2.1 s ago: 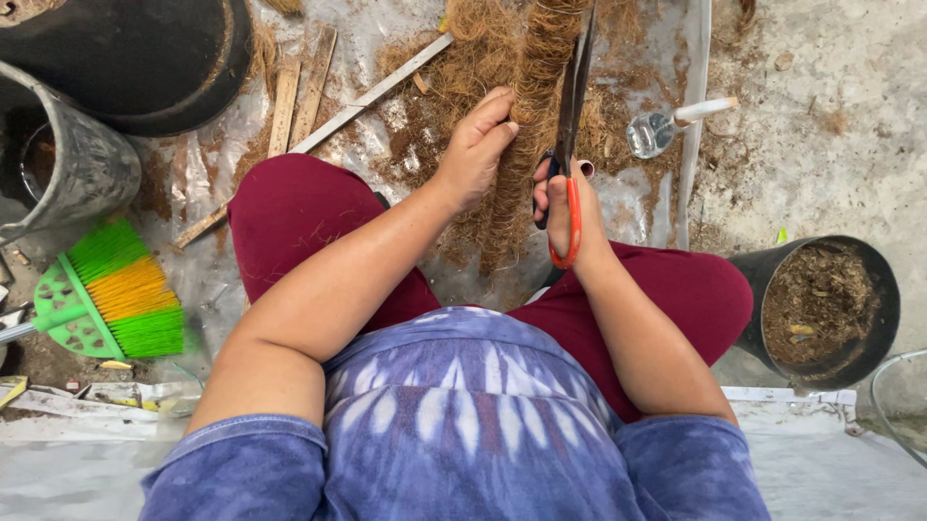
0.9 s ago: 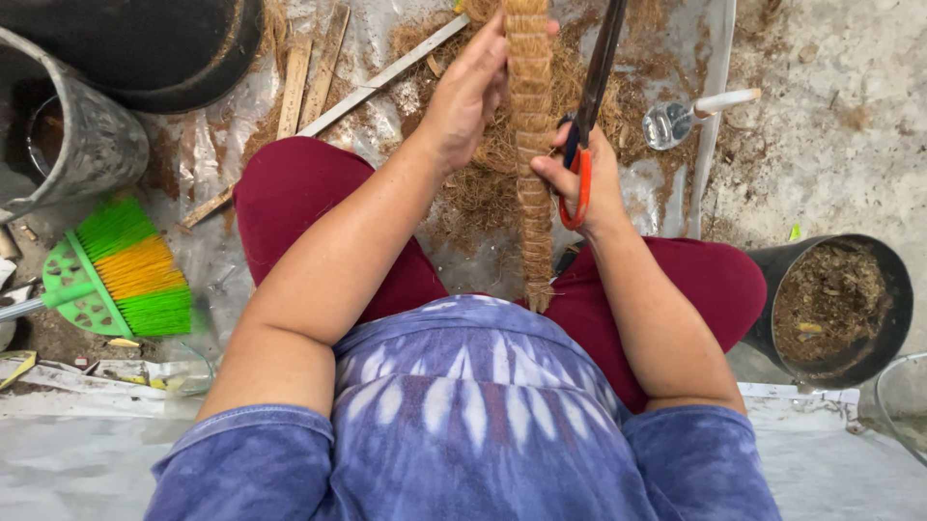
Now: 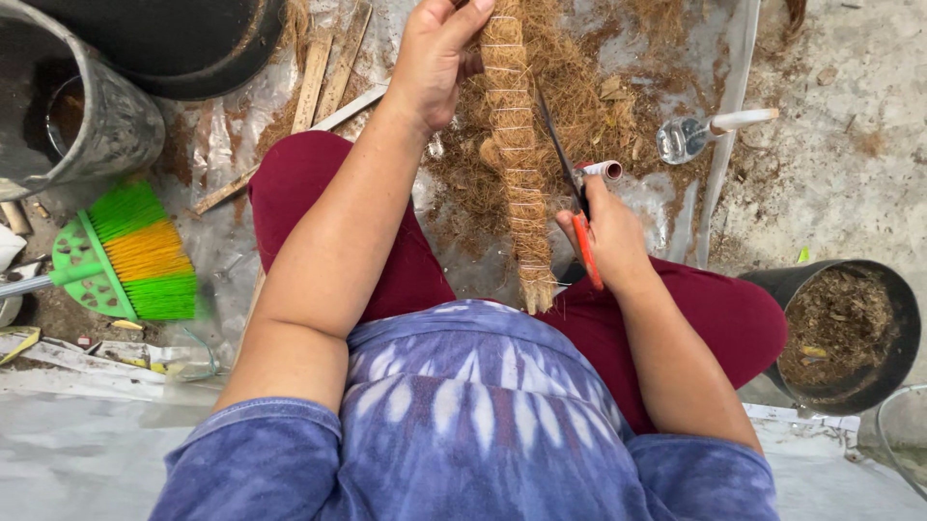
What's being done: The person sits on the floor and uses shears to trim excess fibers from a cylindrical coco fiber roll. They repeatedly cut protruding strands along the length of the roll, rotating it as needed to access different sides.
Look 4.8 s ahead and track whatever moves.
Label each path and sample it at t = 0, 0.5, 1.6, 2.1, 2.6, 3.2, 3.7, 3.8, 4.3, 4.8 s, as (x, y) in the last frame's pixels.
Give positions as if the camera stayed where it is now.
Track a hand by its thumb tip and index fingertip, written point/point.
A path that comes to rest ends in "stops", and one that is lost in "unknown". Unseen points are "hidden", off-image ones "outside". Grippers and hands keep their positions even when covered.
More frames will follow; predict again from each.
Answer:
shears with orange and dark blue handles: (575, 188) (570, 184) (571, 164) (581, 159) (576, 163) (563, 164) (551, 186) (553, 187) (562, 178) (561, 176)
string-wrapped coco fiber roll: (511, 116) (507, 117) (514, 139) (509, 137) (512, 135) (503, 133) (514, 133) (518, 127) (528, 127) (528, 115)
left hand: (484, 2)/outside (481, 2)/outside (500, 25)/(507, 13) (497, 24)/(508, 14) (509, 25)/(509, 25) (500, 22)/(503, 24) (509, 36)/(512, 26) (513, 38)/(516, 22) (528, 46)/(530, 25) (521, 37)/(524, 8)
right hand: (556, 213)/(585, 198) (546, 215)/(590, 202) (540, 195)/(599, 180) (556, 194)/(612, 156) (547, 194)/(605, 189) (536, 191)/(589, 188) (558, 210)/(534, 223) (555, 210)/(537, 238) (557, 203)/(547, 224) (557, 204)/(550, 223)

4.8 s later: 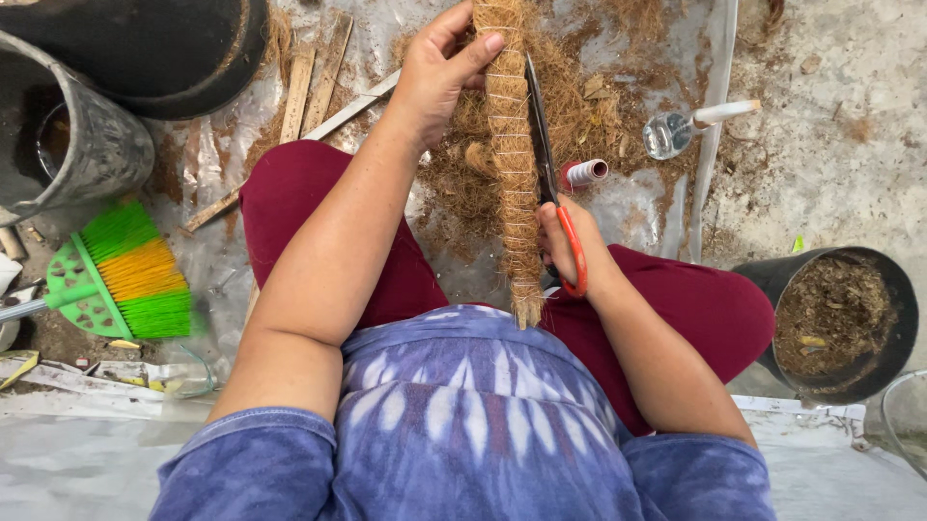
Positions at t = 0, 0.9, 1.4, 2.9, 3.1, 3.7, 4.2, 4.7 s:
shears with orange and dark blue handles: (547, 177) (558, 219) (560, 221) (551, 201) (550, 198) (559, 172) (552, 163) (576, 160)
string-wrapped coco fiber roll: (510, 119) (490, 96) (496, 101) (496, 97) (496, 93) (506, 105) (518, 111) (517, 122)
left hand: (497, 42)/(500, 13) outside/(449, 5) outside/(458, 13) (470, 8)/(468, 2) (470, 14)/outside (493, 72)/(494, 33) (519, 107)/(514, 71) (514, 102)/(507, 64)
right hand: (544, 205)/(540, 225) (553, 247)/(574, 246) (553, 249)/(575, 248) (546, 227)/(550, 218) (548, 222)/(543, 205) (551, 200)/(554, 192) (540, 188)/(548, 176) (548, 189)/(585, 174)

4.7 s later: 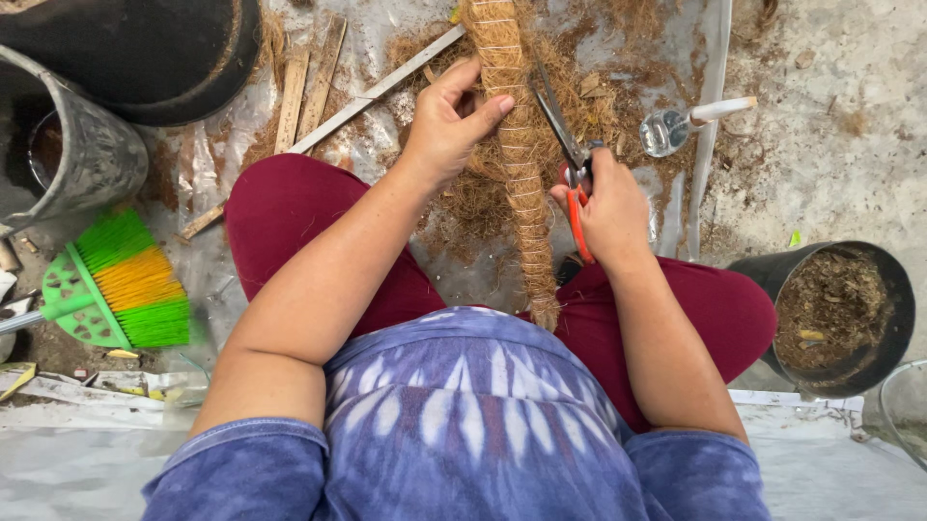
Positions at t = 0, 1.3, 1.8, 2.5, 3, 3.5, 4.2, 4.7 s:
shears with orange and dark blue handles: (574, 159) (608, 134) (575, 166) (586, 143) (587, 161) (564, 170) (595, 161) (573, 158)
string-wrapped coco fiber roll: (514, 123) (487, 107) (509, 107) (538, 107) (570, 99) (531, 84) (515, 78) (538, 107)
left hand: (511, 103)/(504, 65) (475, 38)/(474, 21) unknown
right hand: (547, 189)/(584, 173) (595, 146)/(585, 166) (574, 191)/(565, 210) (544, 169)/(569, 157) (542, 198)/(566, 184) (523, 198)/(545, 186) (560, 182)/(594, 168) (542, 183)/(579, 177)

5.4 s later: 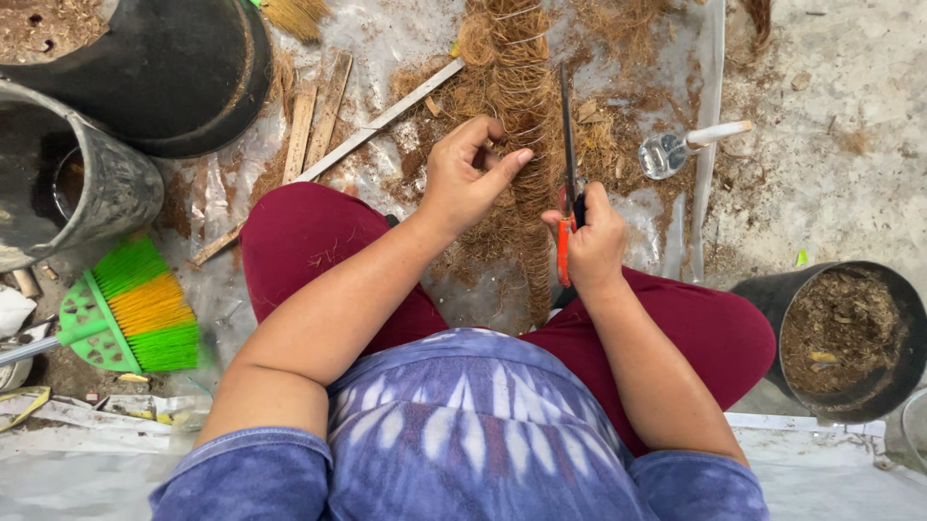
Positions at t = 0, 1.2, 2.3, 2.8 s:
shears with orange and dark blue handles: (571, 188) (591, 169) (578, 209) (604, 198)
string-wrapped coco fiber roll: (529, 137) (557, 150) (562, 166) (570, 172)
left hand: (526, 155)/(500, 147) (540, 197)/(524, 175) (542, 194)/(530, 175) (548, 205)/(539, 182)
right hand: (537, 210)/(575, 210) (570, 197)/(574, 189) (614, 245)/(549, 258) (642, 233)/(573, 249)

